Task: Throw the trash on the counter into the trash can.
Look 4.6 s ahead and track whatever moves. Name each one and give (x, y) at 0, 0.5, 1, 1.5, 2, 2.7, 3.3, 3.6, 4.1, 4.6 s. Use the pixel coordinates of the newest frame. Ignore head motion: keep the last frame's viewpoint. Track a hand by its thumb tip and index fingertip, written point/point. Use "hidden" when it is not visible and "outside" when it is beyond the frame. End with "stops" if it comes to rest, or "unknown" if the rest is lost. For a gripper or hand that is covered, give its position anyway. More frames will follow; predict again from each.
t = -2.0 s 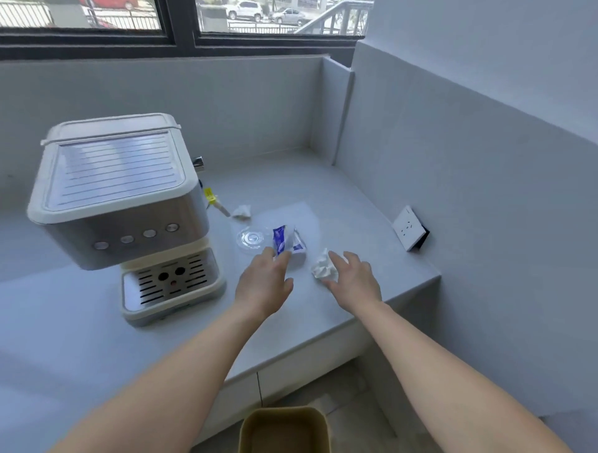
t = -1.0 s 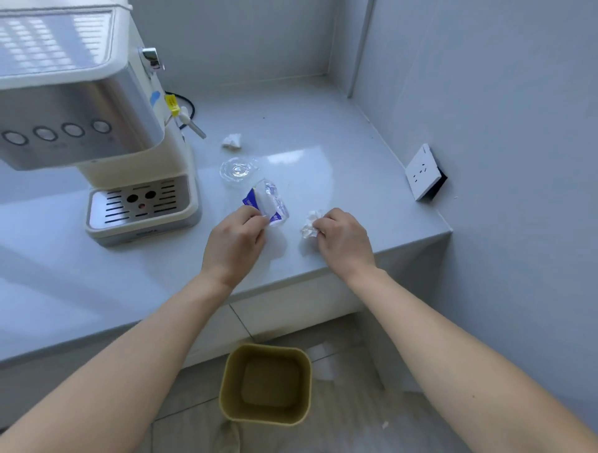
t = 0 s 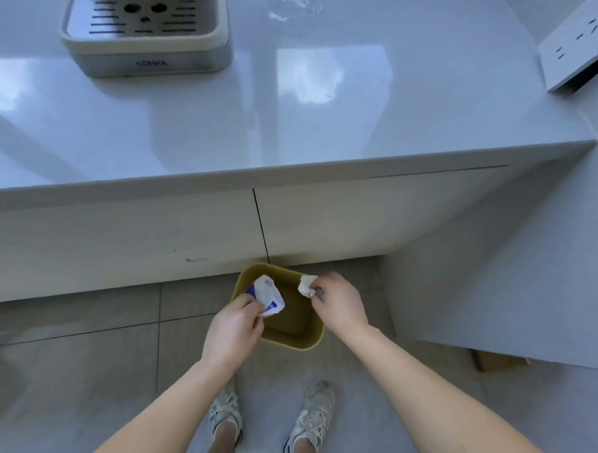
blue and white plastic wrapper: (267, 295) (271, 310) stops
large crumpled white tissue: (307, 286) (297, 310) (288, 310) stops
left hand: (258, 319)/(263, 314) (267, 321)/(269, 313) (262, 310)/(264, 301) (251, 297)/(253, 282) (261, 232)/(259, 208) (260, 43)/(260, 32) outside (328, 9)/outside (319, 6)/outside (318, 6)/outside
right hand: (316, 289)/(312, 286) (299, 306)/(299, 300) (301, 302)/(300, 293) (309, 286)/(309, 269) (342, 214)/(345, 180) (332, 35)/(337, 15) outside outside outside outside

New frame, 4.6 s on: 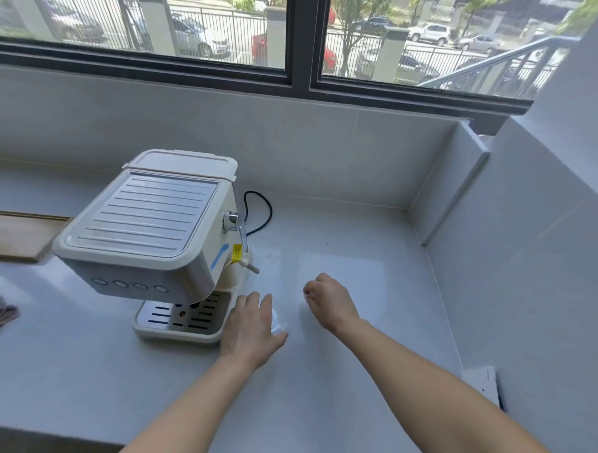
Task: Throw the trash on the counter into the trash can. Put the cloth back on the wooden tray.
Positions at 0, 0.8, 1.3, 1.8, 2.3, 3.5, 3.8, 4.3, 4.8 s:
clear plastic cup lid: (275, 322) outside outside outside outside outside outside hidden hidden
left hand: (287, 327)/(268, 293) outside/(200, 394) outside outside outside outside outside outside outside
right hand: (315, 294)/(308, 295) (267, 420)/(260, 415) outside outside outside outside outside outside outside

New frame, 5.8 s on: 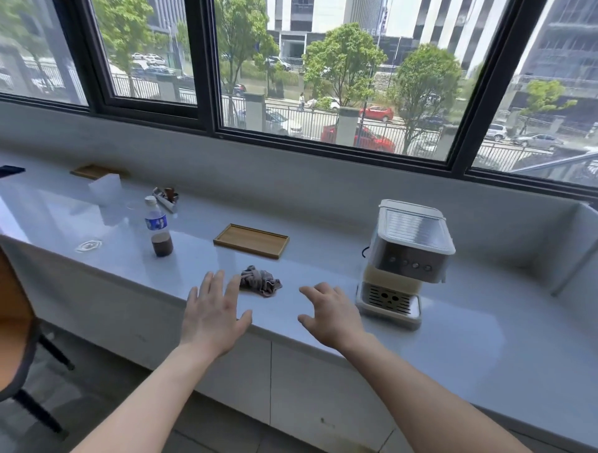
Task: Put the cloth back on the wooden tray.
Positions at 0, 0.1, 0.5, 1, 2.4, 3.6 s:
crumpled gray cloth: (259, 281) (259, 281) (259, 281) (259, 281) (255, 277) (253, 239)
left hand: (250, 306)/(236, 272) (240, 299)/(228, 266) (238, 280)/(229, 252) (255, 272)/(252, 251) (246, 267)/(247, 270) (244, 234)/(249, 232)
right hand: (301, 313)/(301, 285) (289, 309)/(290, 283) (277, 287)/(278, 268) (275, 271)/(275, 258) (263, 275)/(263, 274) (252, 240)/(258, 234)

